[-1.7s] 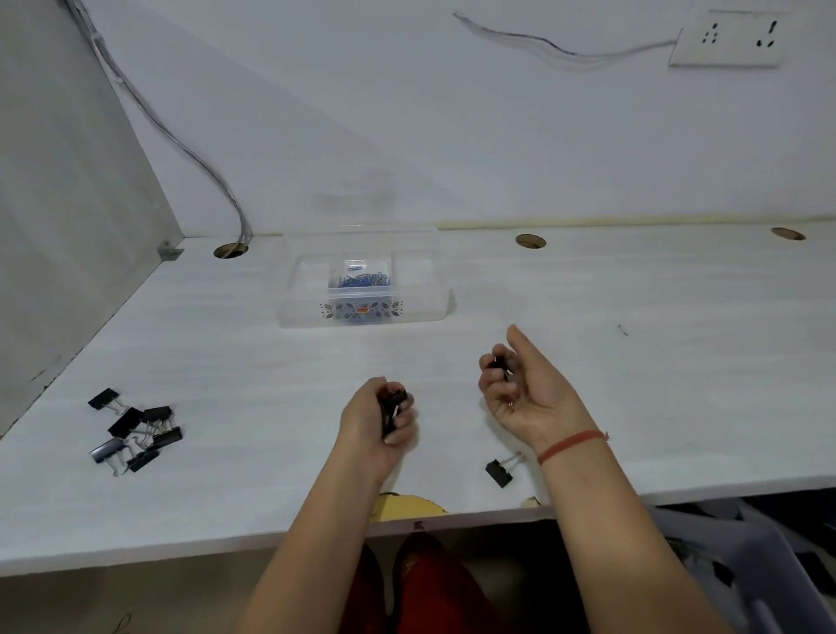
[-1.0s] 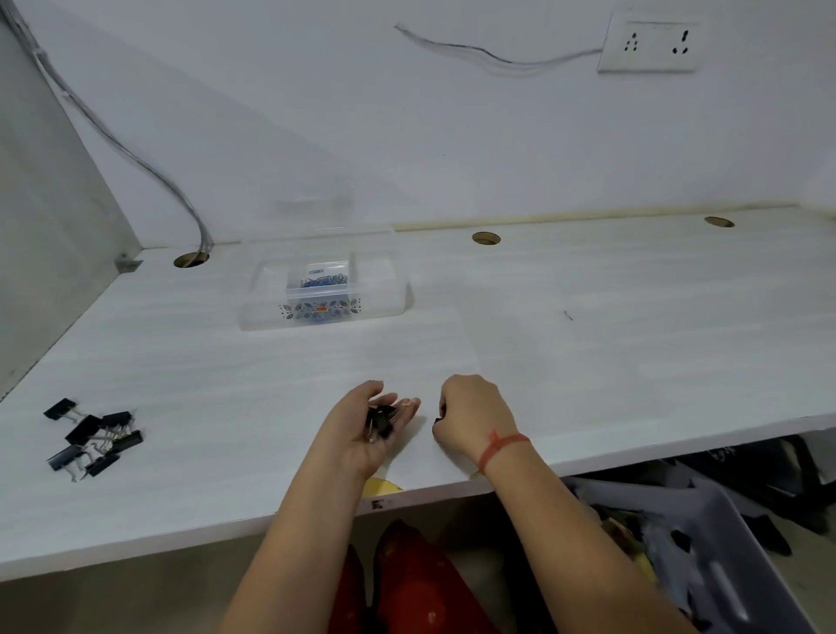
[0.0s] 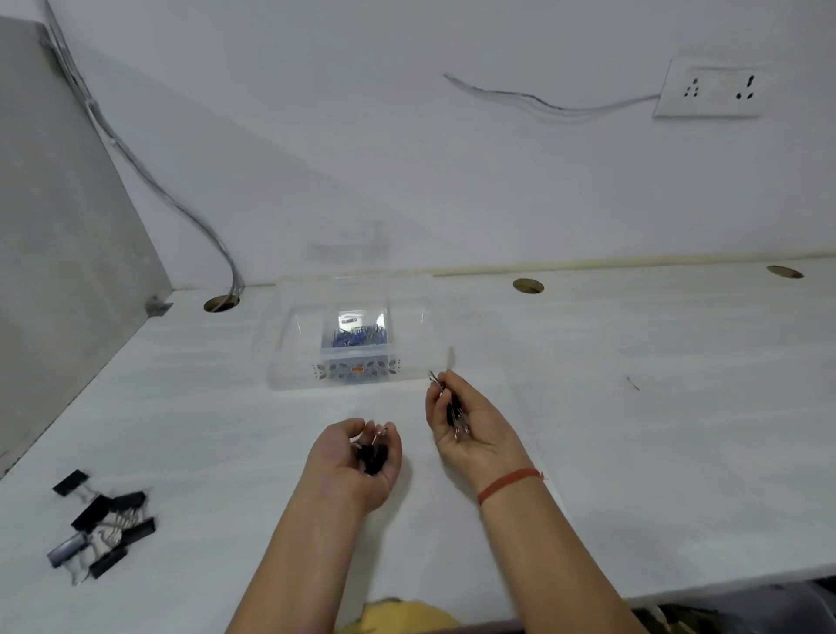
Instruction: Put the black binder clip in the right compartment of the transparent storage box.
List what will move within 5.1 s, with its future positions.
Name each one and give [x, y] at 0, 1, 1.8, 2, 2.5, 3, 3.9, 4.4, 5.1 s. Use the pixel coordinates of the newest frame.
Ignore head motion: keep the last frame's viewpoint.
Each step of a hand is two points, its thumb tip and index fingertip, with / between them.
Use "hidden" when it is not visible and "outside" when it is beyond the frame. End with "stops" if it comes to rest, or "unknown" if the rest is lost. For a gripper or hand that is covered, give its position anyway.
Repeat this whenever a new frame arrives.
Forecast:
pile of black binder clips: [104, 526] hidden [113, 512] [120, 515] [259, 480] [331, 478] [324, 480] [314, 471] [268, 463]
left hand: [377, 414]/[383, 419] [391, 294]/[401, 295] [56, 509]/[29, 467] [82, 498]/[107, 465] [221, 476]/[244, 456] [264, 475]/[297, 443] [274, 477]/[287, 470] [289, 488]/[286, 503] [240, 445]/[224, 478]
right hand: [434, 371]/[431, 377] [435, 294]/[430, 291] [115, 566]/[133, 472] [117, 534]/[117, 486] [282, 489]/[286, 473] [388, 468]/[387, 453] [363, 465]/[386, 453] [415, 415]/[401, 442] [329, 423]/[339, 437]

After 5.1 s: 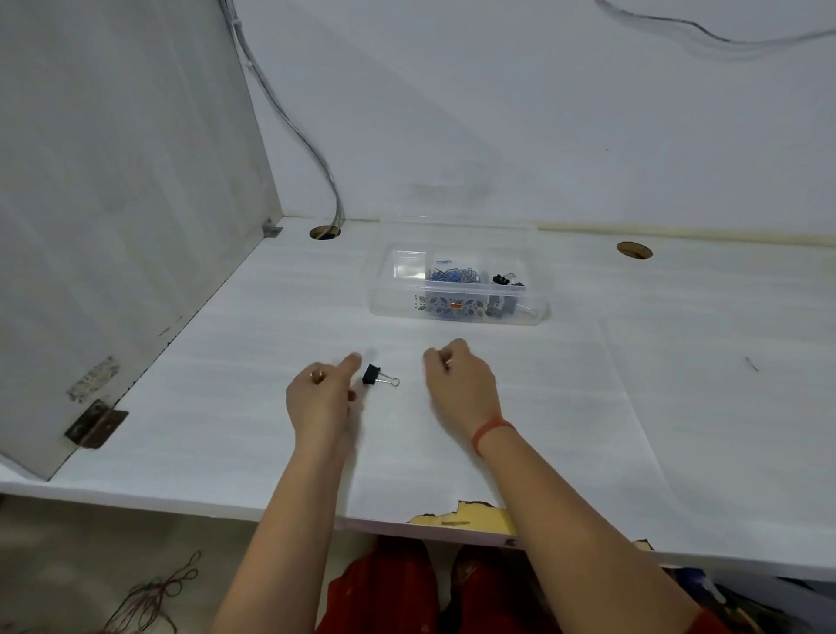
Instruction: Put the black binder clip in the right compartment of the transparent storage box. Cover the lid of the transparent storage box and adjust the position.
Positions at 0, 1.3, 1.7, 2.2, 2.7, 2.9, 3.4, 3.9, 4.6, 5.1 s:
transparent storage box: [457, 278] [457, 278] [457, 278] [457, 278] [457, 278] [457, 278] [457, 278] [457, 278] [457, 278] [491, 380]
transparent box lid: [745, 405] [745, 405] [745, 405] [745, 405] [745, 405] [739, 416] [587, 370] [487, 313] [472, 283] [491, 347]
pile of black binder clips: [374, 376] [508, 247] [511, 279] [511, 279] [511, 279] [511, 279] hidden hidden hidden hidden
left hand: [358, 355]/[344, 379] [462, 227]/[482, 226] [501, 223]/[508, 239] [588, 284]/[598, 286] [664, 416]/[676, 424] [591, 391]/[606, 390] [496, 349]/[481, 336] [395, 308]/[390, 281] [360, 287]/[370, 275] [356, 351]/[362, 333]
right hand: [434, 350]/[440, 365] [564, 212]/[543, 211] [535, 234]/[526, 237] [610, 308]/[605, 301] [696, 496]/[702, 495] [711, 447]/[693, 462] outside [598, 345]/[602, 339] [566, 289]/[565, 303] [611, 366]/[619, 365]

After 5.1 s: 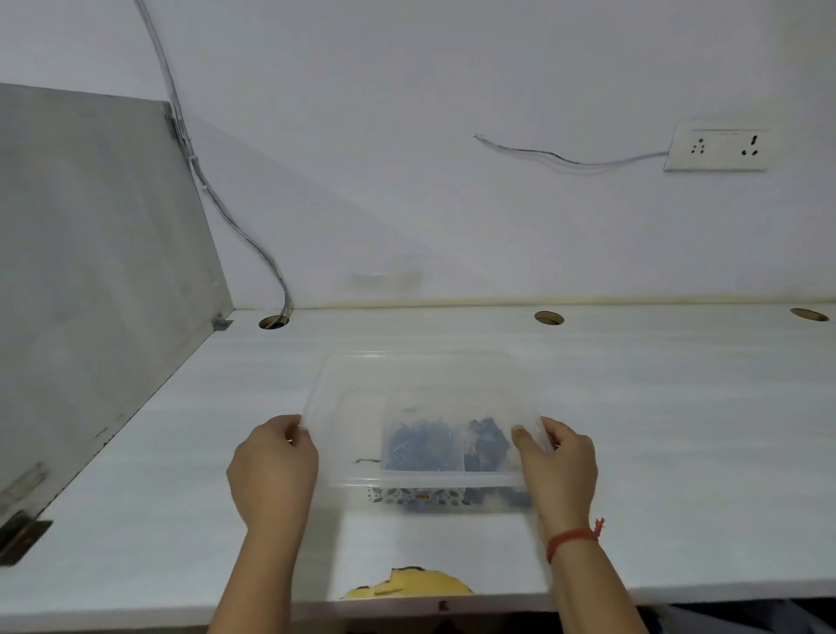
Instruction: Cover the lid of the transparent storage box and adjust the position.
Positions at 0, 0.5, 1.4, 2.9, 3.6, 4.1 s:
transparent storage box: [421, 447] [421, 445] [428, 445] [424, 446] [408, 362] [405, 337]
transparent box lid: [421, 416] [423, 414] [428, 421] [423, 411] [409, 352] [407, 329]
left hand: [288, 431]/[295, 414] [299, 418]/[305, 434] [324, 358]/[308, 385] [371, 504]/[314, 430] [362, 398]/[324, 350] [363, 363]/[332, 321]
right hand: [515, 421]/[526, 420] [531, 409]/[522, 441] [518, 358]/[514, 370] [482, 494]/[532, 414] [446, 381]/[487, 339] [440, 353]/[475, 314]

